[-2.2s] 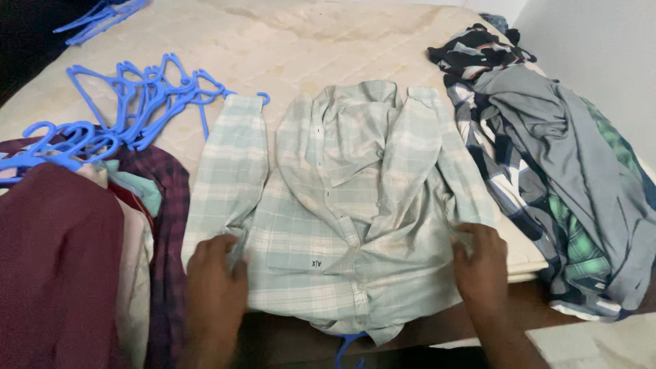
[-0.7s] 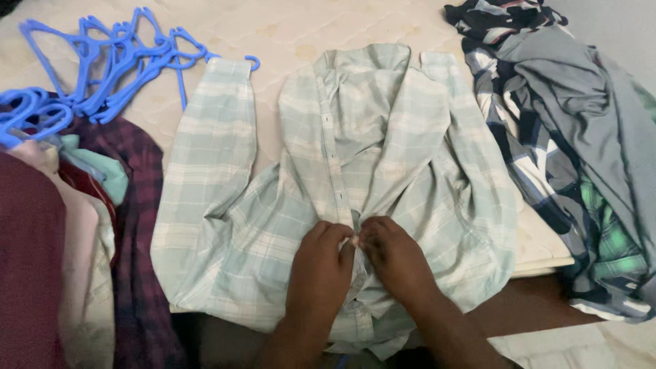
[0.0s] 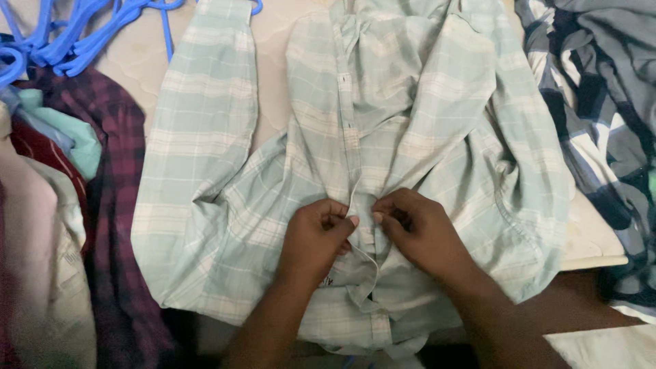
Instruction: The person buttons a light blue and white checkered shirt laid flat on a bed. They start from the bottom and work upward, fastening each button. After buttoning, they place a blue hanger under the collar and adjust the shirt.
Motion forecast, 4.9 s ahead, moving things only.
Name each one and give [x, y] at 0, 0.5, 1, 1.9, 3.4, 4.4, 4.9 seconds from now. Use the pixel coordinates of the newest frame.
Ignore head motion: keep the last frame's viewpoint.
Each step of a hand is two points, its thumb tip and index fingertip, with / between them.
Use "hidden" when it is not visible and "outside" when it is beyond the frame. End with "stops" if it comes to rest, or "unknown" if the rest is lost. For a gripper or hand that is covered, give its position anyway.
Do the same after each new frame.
left hand: [359, 220]/[355, 223] [366, 226]/[364, 220] [365, 222]/[361, 226] [370, 226]/[365, 228] [369, 227]/[367, 226] [377, 233]/[368, 230] [370, 238]/[366, 227]
right hand: [380, 218]/[379, 210] [382, 245]/[378, 226] [379, 247]/[378, 233] [383, 227]/[385, 218] [380, 232]/[376, 226] [378, 235]/[387, 231] [373, 240]/[361, 209]

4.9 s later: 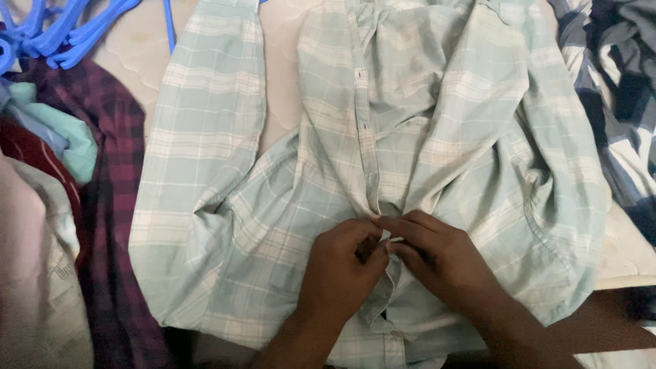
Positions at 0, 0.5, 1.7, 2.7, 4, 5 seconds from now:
left hand: [387, 248]/[382, 236] [384, 247]/[383, 236] [386, 239]/[385, 241] [382, 236]/[385, 235] [381, 262]/[374, 252] [400, 296]/[392, 283]
right hand: [390, 250]/[377, 216] [392, 249]/[394, 228] [399, 244]/[397, 235] [396, 247]/[389, 235] [403, 239]/[395, 222] [413, 227]/[405, 201]

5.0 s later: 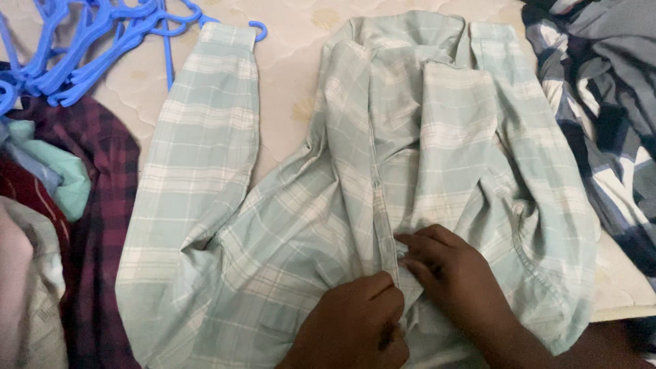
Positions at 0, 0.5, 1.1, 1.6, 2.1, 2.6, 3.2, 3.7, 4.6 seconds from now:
left hand: [394, 338]/[385, 325] [401, 345]/[384, 334] [379, 278]/[377, 263] [376, 276]/[377, 262] [376, 283]/[378, 265] [381, 277]/[381, 272] [378, 273]/[376, 271] [374, 278]/[375, 278] [374, 268]/[373, 268]
right hand: [405, 264]/[396, 237] [400, 268]/[393, 258] [392, 275]/[386, 260] [395, 273]/[393, 254] [394, 270]/[394, 256] [393, 271]/[395, 259] [396, 268]/[391, 259] [386, 278]/[387, 274] [393, 270]/[393, 266]

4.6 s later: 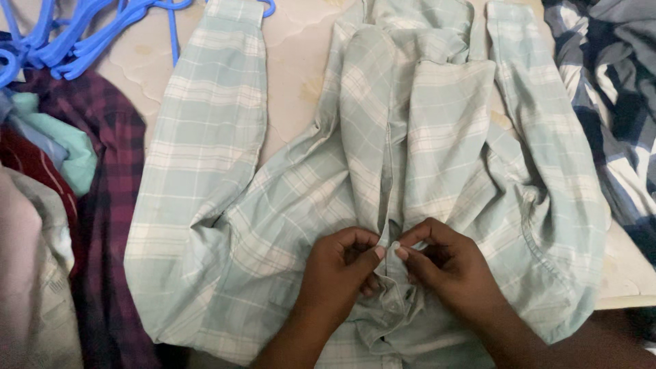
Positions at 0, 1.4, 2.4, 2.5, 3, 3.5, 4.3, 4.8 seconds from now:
left hand: [383, 250]/[382, 250] [383, 250]/[384, 249] [394, 260]/[388, 256] [396, 261]/[390, 257] [398, 268]/[391, 260] [390, 266]/[388, 259] [384, 261]/[381, 252] [385, 269]/[379, 257]
right hand: [402, 253]/[403, 249] [397, 258]/[396, 256] [391, 265]/[388, 226] [389, 263]/[382, 231] [391, 267]/[396, 250] [392, 267]/[392, 220] [393, 264]/[390, 250] [395, 267]/[391, 252]

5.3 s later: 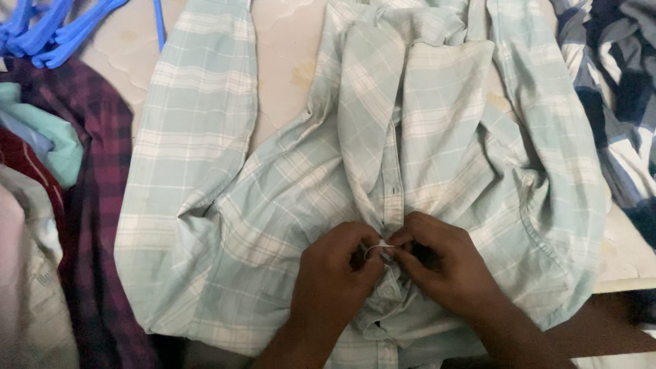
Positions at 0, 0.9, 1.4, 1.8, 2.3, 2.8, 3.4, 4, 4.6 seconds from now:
left hand: [378, 256]/[373, 240] [370, 244]/[369, 238] [368, 245]/[363, 242] [378, 265]/[371, 252] [421, 306]/[400, 295] [387, 246]/[377, 219] [323, 232]/[337, 212] [373, 229]/[358, 204] [356, 227]/[348, 223]
right hand: [390, 251]/[394, 248] [404, 239]/[399, 231] [411, 226]/[410, 216] [414, 224]/[409, 211] [415, 234]/[410, 220] [401, 241]/[402, 214] [415, 223]/[427, 191] [397, 232]/[388, 210] [407, 227]/[414, 238]

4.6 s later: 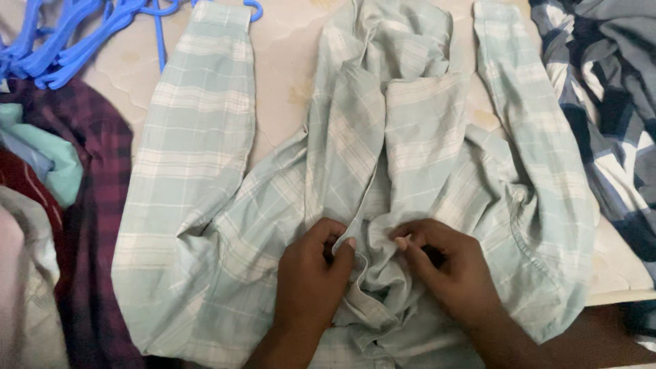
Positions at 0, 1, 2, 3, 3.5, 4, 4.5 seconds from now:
left hand: [351, 242]/[343, 238] [352, 244]/[351, 242] [370, 252]/[368, 247] [370, 253]/[370, 249] [374, 257]/[370, 249] [379, 262]/[373, 251] [376, 264]/[376, 256]
right hand: [400, 241]/[408, 252] [396, 245]/[404, 230] [390, 255]/[385, 242] [391, 256]/[385, 248] [388, 258]/[385, 251] [384, 264]/[380, 226] [380, 263]/[386, 250]

